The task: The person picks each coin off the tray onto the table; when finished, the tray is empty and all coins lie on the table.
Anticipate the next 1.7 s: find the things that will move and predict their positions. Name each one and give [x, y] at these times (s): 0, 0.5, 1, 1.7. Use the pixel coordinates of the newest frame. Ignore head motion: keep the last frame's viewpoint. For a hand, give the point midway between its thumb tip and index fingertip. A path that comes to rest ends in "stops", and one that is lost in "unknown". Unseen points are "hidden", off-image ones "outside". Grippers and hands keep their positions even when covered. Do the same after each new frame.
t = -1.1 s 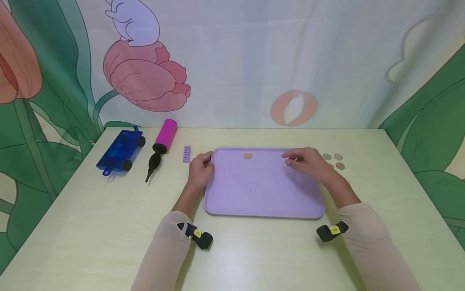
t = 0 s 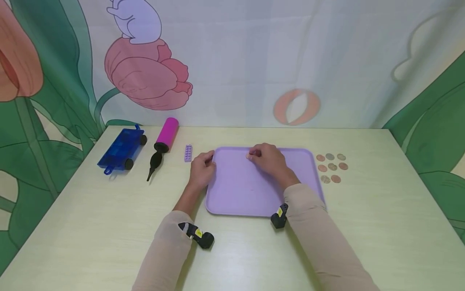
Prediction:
copper coin: [249, 155] [252, 158] [254, 163] [277, 170]
right hand: [248, 154] [250, 158] [251, 163] [269, 167]

